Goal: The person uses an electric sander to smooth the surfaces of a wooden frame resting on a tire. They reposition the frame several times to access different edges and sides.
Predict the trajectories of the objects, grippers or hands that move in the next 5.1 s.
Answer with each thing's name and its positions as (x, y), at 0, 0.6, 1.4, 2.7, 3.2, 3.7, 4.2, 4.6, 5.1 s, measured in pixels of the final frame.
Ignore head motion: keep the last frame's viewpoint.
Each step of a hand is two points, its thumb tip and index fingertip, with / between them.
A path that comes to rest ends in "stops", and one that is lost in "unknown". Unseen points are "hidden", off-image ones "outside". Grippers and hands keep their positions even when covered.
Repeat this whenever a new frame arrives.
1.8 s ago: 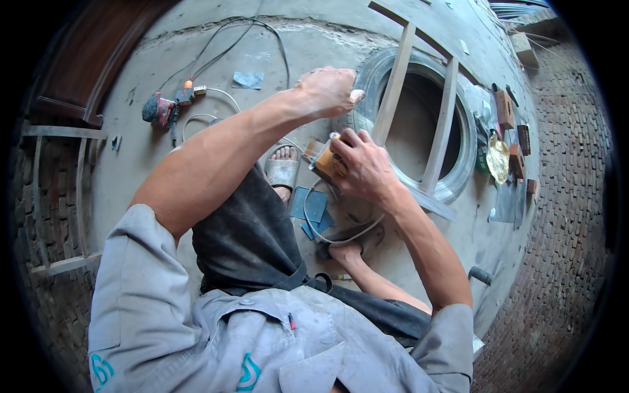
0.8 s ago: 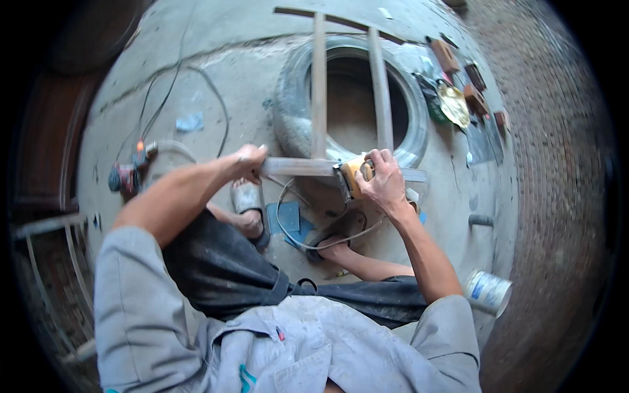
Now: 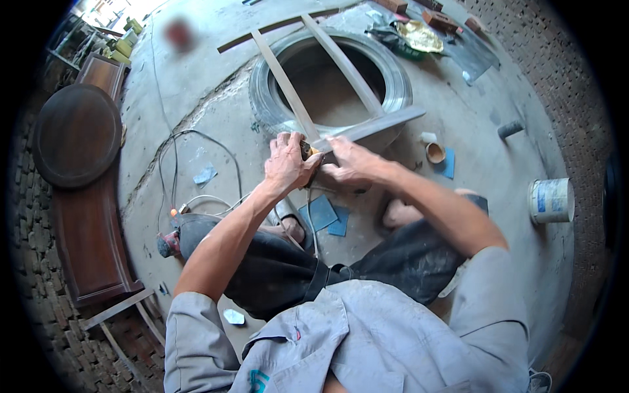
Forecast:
yellow electric palm sander: (310, 154) (291, 167) (303, 155) (274, 168) (276, 166) (291, 155) (318, 144) (306, 153) (309, 154)
wooden frame with two slats: (319, 84) (310, 100) (326, 106) (326, 103) (327, 100) (329, 92) (324, 99) (321, 103) (318, 101)
left hand: (319, 156)/(300, 138) (290, 173)/(285, 156) (301, 164)/(300, 145) (272, 173)/(266, 158) (278, 169)/(270, 154) (298, 162)/(288, 145) (322, 152)/(313, 135) (309, 159)/(302, 142) (309, 162)/(304, 143)
right hand: (327, 168)/(323, 145) (394, 95)/(397, 93) (400, 91)/(402, 92) (400, 91)/(402, 91) (401, 91)/(403, 90) (407, 93)/(408, 91) (401, 92)/(403, 90) (398, 92)/(401, 91) (396, 93)/(399, 91)

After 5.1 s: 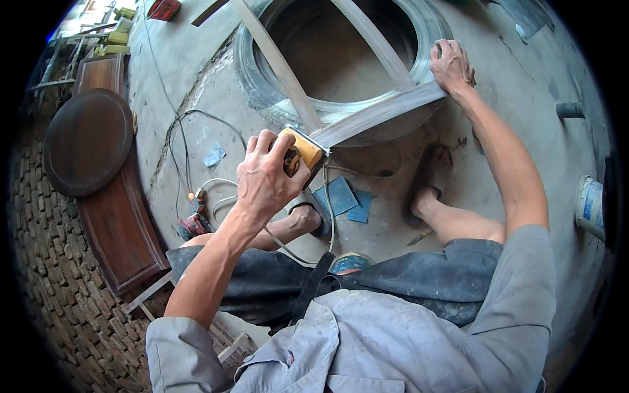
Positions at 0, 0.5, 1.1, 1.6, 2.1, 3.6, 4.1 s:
yellow electric palm sander: (303, 154) (372, 117) (328, 143) (310, 155) (315, 153) (360, 114) (426, 102)
wooden frame with two slats: (329, 59) (327, 51) (327, 61) (328, 63) (329, 62) (308, 48) (311, 44)
left hand: (304, 165)/(295, 141) (372, 125)/(364, 99) (327, 155)/(322, 130) (309, 166)/(303, 141) (313, 163)/(308, 138) (376, 95)/(361, 87) (292, 132)/(295, 142)
right hand: (434, 48)/(439, 44) (432, 49)/(438, 42) (433, 48)/(439, 41) (432, 47)/(438, 39) (433, 47)/(440, 39) (341, 144)/(365, 69) (425, 94)/(432, 67)

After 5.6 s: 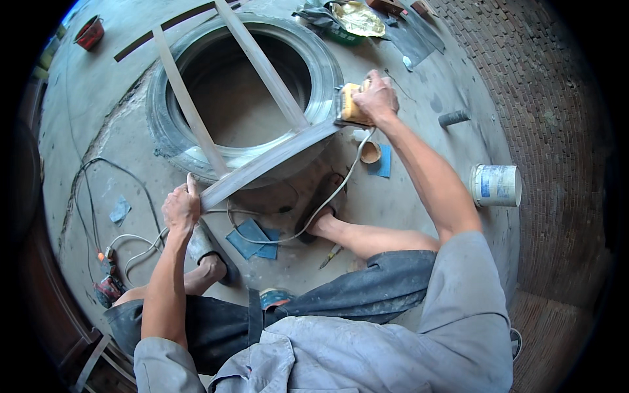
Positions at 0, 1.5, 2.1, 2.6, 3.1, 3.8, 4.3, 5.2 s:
yellow electric palm sander: (355, 104) (306, 118) (354, 98) (345, 104) (278, 130) (270, 139) (231, 159) (277, 166)
left hand: (191, 176)/(191, 189) (184, 178)/(184, 198) (187, 178)/(186, 193) (189, 178)/(189, 192) (191, 177)/(191, 192) (194, 174)/(195, 190) (190, 176)/(191, 190) (122, 147)/(121, 146)
right hand: (354, 93)/(367, 78) (304, 112)/(313, 92) (353, 86)/(366, 70) (345, 93)/(358, 77) (275, 119)/(285, 99) (267, 128)/(275, 109) (228, 153)/(232, 131) (285, 169)/(278, 150)

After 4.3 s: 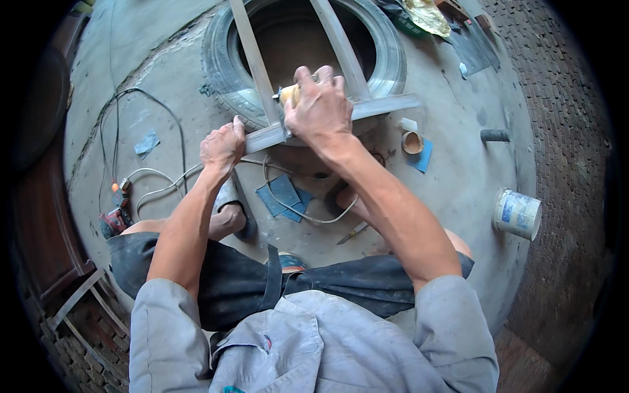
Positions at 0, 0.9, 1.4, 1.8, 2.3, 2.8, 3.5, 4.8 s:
yellow electric palm sander: (293, 108) (339, 127) (288, 148) (267, 157) (261, 158) (283, 151) (228, 170) (309, 129)
left hand: (239, 118)/(234, 133) (189, 57)/(184, 60) (207, 96)/(195, 96) (204, 94)/(193, 98) (195, 94)/(186, 102) (190, 95)/(183, 104) (190, 86)/(181, 91) (236, 143)/(239, 153)
right hand: (290, 101)/(302, 81) (346, 133)/(345, 112) (306, 156)/(291, 138) (290, 167)/(266, 147) (282, 168)/(258, 151) (304, 161)/(284, 143) (250, 177)/(224, 164) (312, 121)/(319, 100)

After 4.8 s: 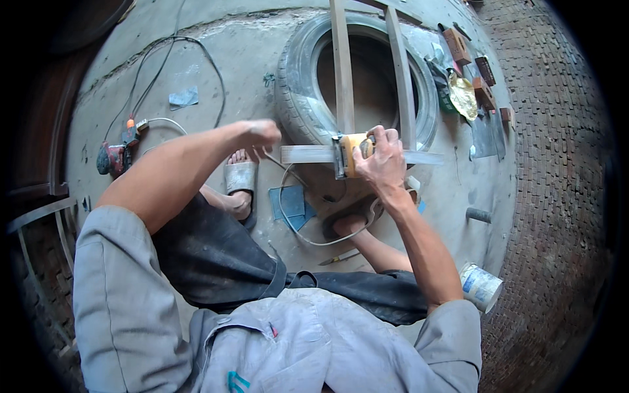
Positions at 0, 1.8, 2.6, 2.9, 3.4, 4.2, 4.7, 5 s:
yellow electric palm sander: (353, 155) (298, 155) (317, 163) (311, 159) (322, 154) (386, 141) (387, 137) (391, 141)
left hand: (279, 139)/(274, 148) (267, 103)/(257, 105) (268, 100)/(256, 103) (268, 101)/(257, 104) (273, 111)/(261, 111) (299, 154)/(276, 150) (298, 150)/(270, 148) (310, 138)/(293, 131)
right hand: (359, 150)/(371, 136) (304, 158)/(309, 137) (321, 163)/(329, 144) (316, 160)/(324, 140) (323, 160)/(335, 138) (394, 135)/(412, 128) (389, 126)/(406, 122) (398, 134)/(415, 129)

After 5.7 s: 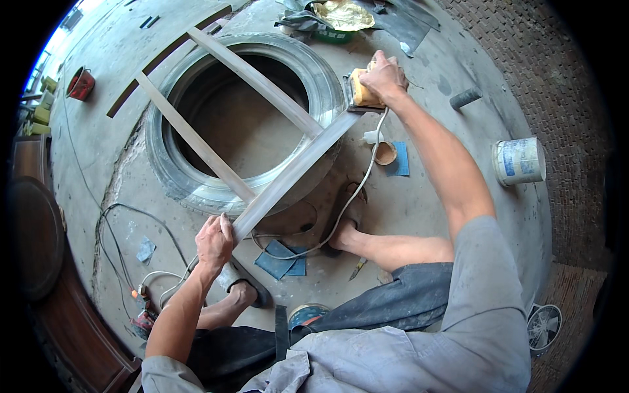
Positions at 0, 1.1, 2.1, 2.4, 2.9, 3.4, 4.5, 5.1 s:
yellow electric palm sander: (365, 90) (360, 90) (320, 114) (317, 115) (310, 121) (292, 138) (301, 162) (310, 161)
wooden frame with two slats: (228, 116) (228, 116) (226, 120) (225, 118) (222, 121) (224, 116) (228, 127) (232, 130)
left hand: (225, 218)/(227, 227) (225, 219)/(227, 227) (224, 217)/(226, 225) (225, 218)/(226, 225) (225, 218)/(226, 225) (223, 219)/(225, 226) (243, 221)/(230, 206) (254, 245)/(239, 221)
right hand: (360, 74)/(374, 60) (357, 74)/(369, 59) (321, 103)/(332, 81) (316, 103)/(327, 81) (311, 108)/(321, 87) (292, 129)/(298, 105) (303, 146)/(305, 125) (311, 147)/(312, 129)

